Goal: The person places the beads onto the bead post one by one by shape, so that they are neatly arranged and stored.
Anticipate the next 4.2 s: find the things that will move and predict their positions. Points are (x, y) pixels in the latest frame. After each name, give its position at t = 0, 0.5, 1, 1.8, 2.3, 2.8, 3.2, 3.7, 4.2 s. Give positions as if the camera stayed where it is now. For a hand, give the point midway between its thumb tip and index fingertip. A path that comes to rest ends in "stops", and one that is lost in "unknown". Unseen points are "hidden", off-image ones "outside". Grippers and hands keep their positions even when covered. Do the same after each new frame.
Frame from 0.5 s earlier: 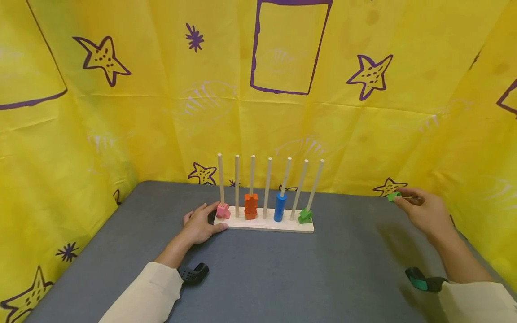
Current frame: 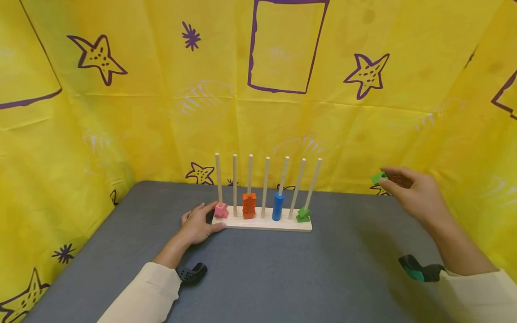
green star-shaped bead: (379, 178) (360, 168) (338, 159) (319, 156) (315, 163) (312, 177) (308, 189) (306, 199) hidden
right hand: (381, 176) (362, 165) (338, 156) (318, 154) (315, 160) (311, 175) (309, 187) (307, 198) unknown

